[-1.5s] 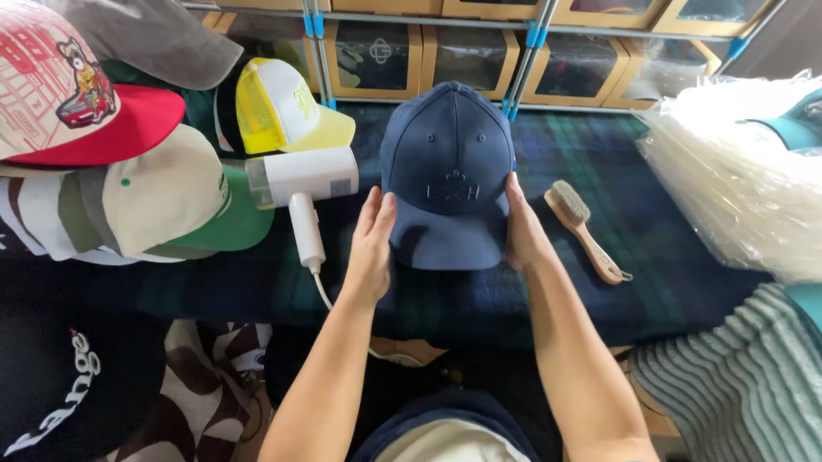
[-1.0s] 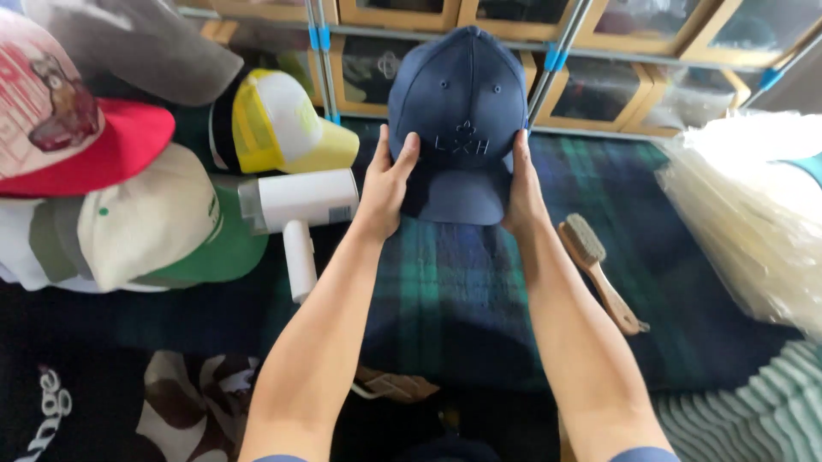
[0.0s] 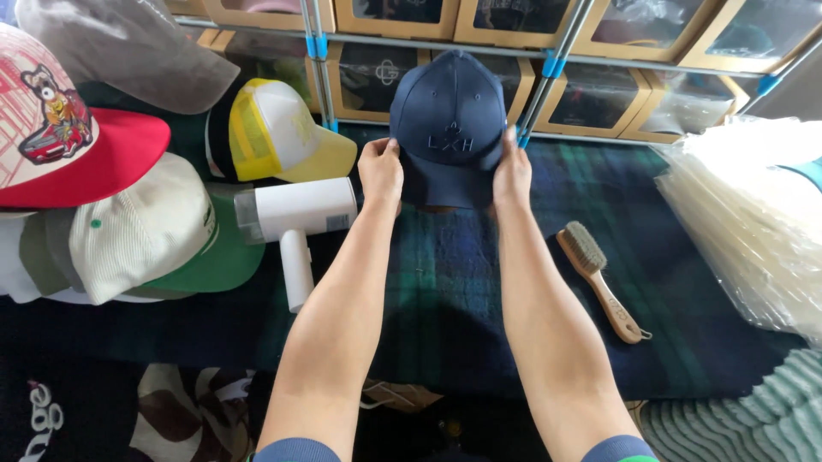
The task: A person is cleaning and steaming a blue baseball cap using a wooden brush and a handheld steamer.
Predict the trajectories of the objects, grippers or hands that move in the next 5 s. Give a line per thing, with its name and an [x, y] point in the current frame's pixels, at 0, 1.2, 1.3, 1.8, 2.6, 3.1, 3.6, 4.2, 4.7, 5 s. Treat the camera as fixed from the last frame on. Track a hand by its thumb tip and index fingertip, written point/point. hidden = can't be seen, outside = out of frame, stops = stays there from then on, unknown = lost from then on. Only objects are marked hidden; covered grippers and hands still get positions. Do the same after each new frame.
navy blue baseball cap: [448, 128] [449, 124] [452, 119] [465, 158] [432, 270] [458, 281] [472, 277] [480, 255] [444, 267] [483, 254]
wooden brush: [598, 281] [598, 281] [598, 281] [598, 281] [598, 281] [586, 283] [619, 283] [419, 295] [471, 224] [417, 320]
wooden hat block: [439, 208] [425, 191] stops
left hand: [392, 141]/[391, 139] [403, 76]/[380, 117] [409, 79]/[388, 111] [367, 180]/[369, 144] [378, 284]/[359, 270] [396, 278]/[382, 275] [416, 304]/[391, 272] [423, 317]/[400, 274] [417, 314]/[394, 273] [428, 308]/[407, 266]
right hand: [507, 133]/[496, 149] [505, 84]/[492, 122] [503, 96]/[514, 106] [555, 101]/[547, 84] [534, 282]/[541, 266] [586, 293]/[596, 285] [649, 319]/[635, 321] [451, 278]/[461, 272] [484, 231]/[509, 243] [435, 314]/[453, 305]

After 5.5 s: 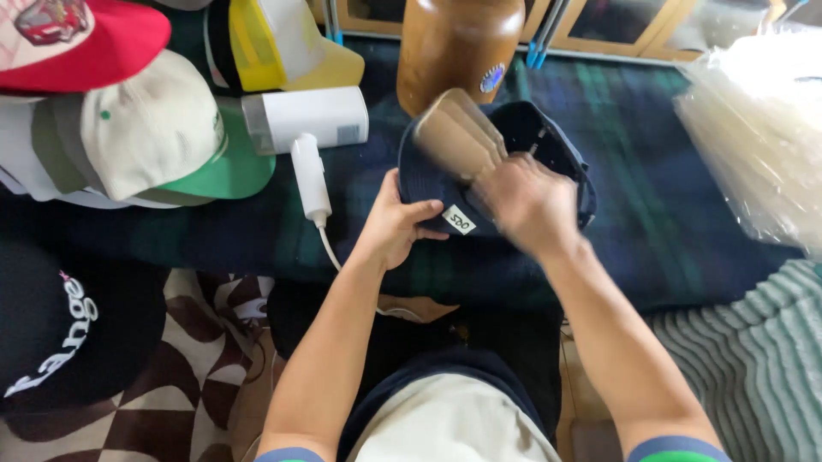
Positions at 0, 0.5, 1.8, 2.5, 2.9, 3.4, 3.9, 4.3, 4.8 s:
navy blue baseball cap: [498, 164] [503, 158] [480, 173] [502, 164] [503, 162] [477, 175] [506, 164] [487, 189] [504, 178]
wooden brush: [473, 151] [439, 180] [513, 127] [445, 189] [434, 195] [517, 117] [442, 194] [503, 158] [481, 228]
left hand: [442, 203]/[420, 173] [444, 206]/[425, 177] [445, 203]/[426, 174] [446, 210]/[429, 177] [447, 210]/[432, 188] [444, 209]/[424, 172] [443, 211]/[433, 182] [430, 160]/[424, 145] [427, 160]/[430, 149]
right hand: [479, 177]/[496, 184] [451, 192]/[471, 199] [515, 159]/[535, 166] [469, 184]/[485, 189] [445, 211]/[466, 204] [512, 148]/[540, 163] [452, 209]/[471, 202] [509, 185]/[524, 181] [503, 239]/[505, 229]

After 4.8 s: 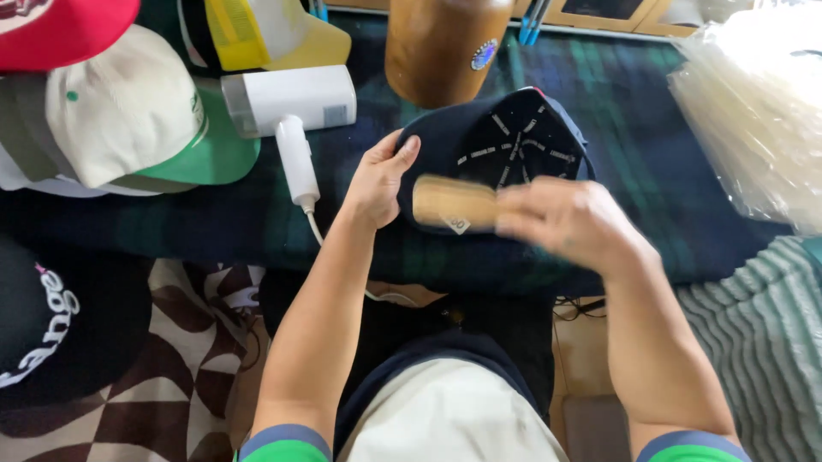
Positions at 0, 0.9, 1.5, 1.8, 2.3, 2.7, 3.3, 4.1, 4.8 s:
navy blue baseball cap: [498, 157] [489, 162] [491, 154] [480, 150] [471, 145] [473, 156] [465, 140] [483, 159] [478, 163]
wooden brush: [475, 208] [468, 256] [457, 230] [449, 239] [490, 194] [520, 174] [470, 183] [529, 159] [508, 139]
left hand: [419, 138]/[421, 127] [413, 137]/[415, 128] [401, 142]/[403, 134] [397, 135]/[399, 127] [426, 217]/[407, 187] [426, 223]/[410, 189] [424, 228]/[390, 171] [434, 230]/[412, 172] [430, 226]/[414, 172]
right hand: [498, 218]/[500, 208] [488, 262]/[482, 243] [481, 248]/[473, 227] [471, 255]/[462, 241] [505, 218]/[509, 196] [537, 192]/[540, 187] [490, 203]/[487, 197] [553, 172]/[544, 174] [524, 167]/[524, 158]

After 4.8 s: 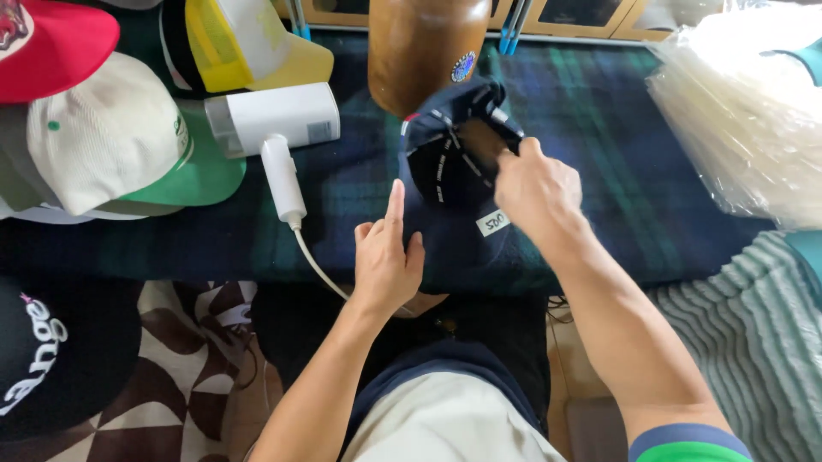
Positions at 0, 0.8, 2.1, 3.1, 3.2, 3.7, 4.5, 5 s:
navy blue baseball cap: [460, 173] [453, 153] [491, 171] [448, 164] [447, 163] [425, 162] [435, 168] [449, 165]
wooden brush: [489, 149] [438, 180] [478, 171] [483, 174] [447, 194] [505, 175] [511, 166] [454, 196]
left hand: [417, 237]/[397, 185] [416, 239]/[395, 187] [430, 207]/[433, 171] [387, 203]/[381, 192] [380, 202]/[374, 194] [350, 186]/[355, 186] [369, 197]/[365, 198] [387, 191]/[376, 183]
right hand: [507, 175]/[506, 166] [454, 201]/[465, 209] [494, 206]/[487, 188] [507, 214]/[501, 190] [468, 237]/[456, 215] [515, 208]/[520, 197] [524, 195]/[523, 176] [462, 223]/[456, 210]

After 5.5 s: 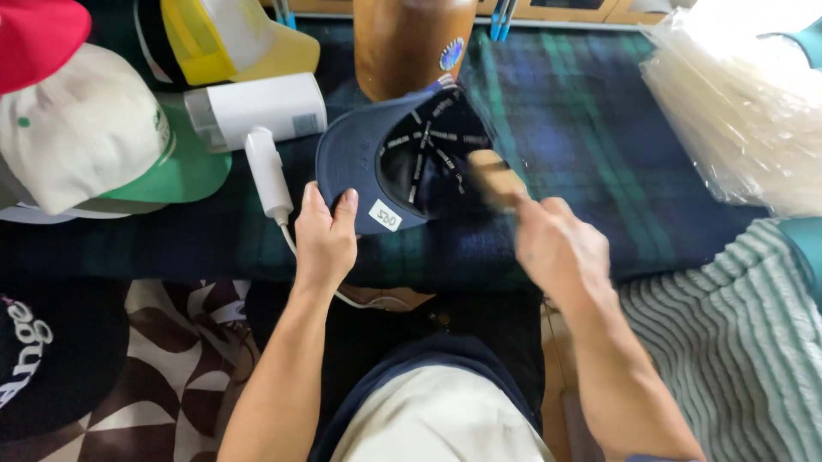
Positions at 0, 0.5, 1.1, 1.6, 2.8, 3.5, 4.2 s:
navy blue baseball cap: [411, 158] [429, 152] [460, 139] [472, 132] [471, 135] [495, 139] [491, 140]
wooden brush: [503, 185] [432, 175] [501, 179] [486, 163] [430, 203] [489, 172] [465, 205]
left hand: [342, 192]/[340, 193] [371, 182]/[364, 179] [468, 56]/[453, 32] [462, 89]/[473, 90] [466, 75]/[473, 67] [502, 80]/[506, 55] [500, 84]/[503, 61]
right hand: [519, 218]/[520, 213] [444, 212]/[438, 185] [525, 220]/[518, 192] [516, 192]/[498, 167] [452, 223]/[435, 207] [518, 198]/[498, 181] [492, 238]/[484, 216]

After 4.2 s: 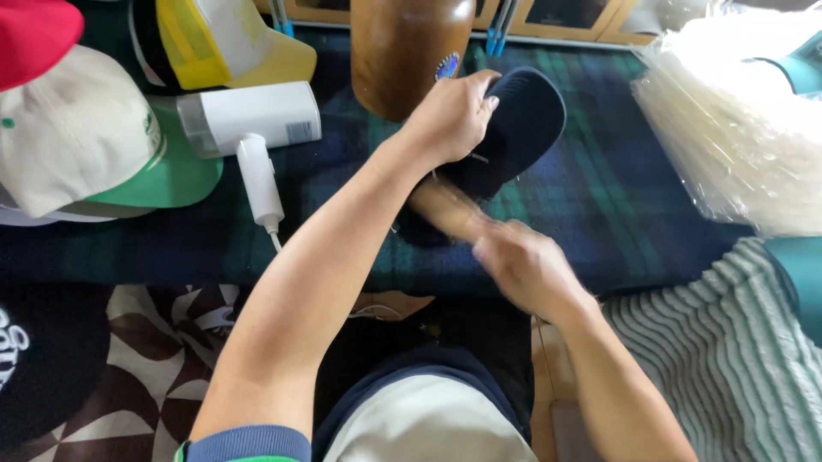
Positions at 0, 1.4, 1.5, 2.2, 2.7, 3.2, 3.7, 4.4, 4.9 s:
navy blue baseball cap: [485, 151] [487, 150] [489, 150] [488, 148] [482, 151] [472, 143] [473, 156] [452, 142] [477, 167]
wooden brush: [459, 216] [485, 190] [440, 240] [437, 228] [452, 197] [473, 189] [451, 211] [509, 180] [497, 207]
left hand: [495, 97]/[498, 74] [489, 102]/[492, 77] [493, 101]/[495, 76] [492, 102]/[494, 78] [487, 99]/[488, 74] [465, 91]/[474, 79] [467, 100]/[475, 82] [396, 98]/[395, 60] [435, 131]/[435, 95]
right hand: [485, 249]/[476, 226] [499, 216]/[494, 208] [470, 262]/[449, 240] [463, 247]/[442, 230] [464, 213]/[461, 210] [503, 220]/[489, 200] [478, 241]/[468, 231] [539, 223]/[527, 194] [524, 233]/[520, 241]

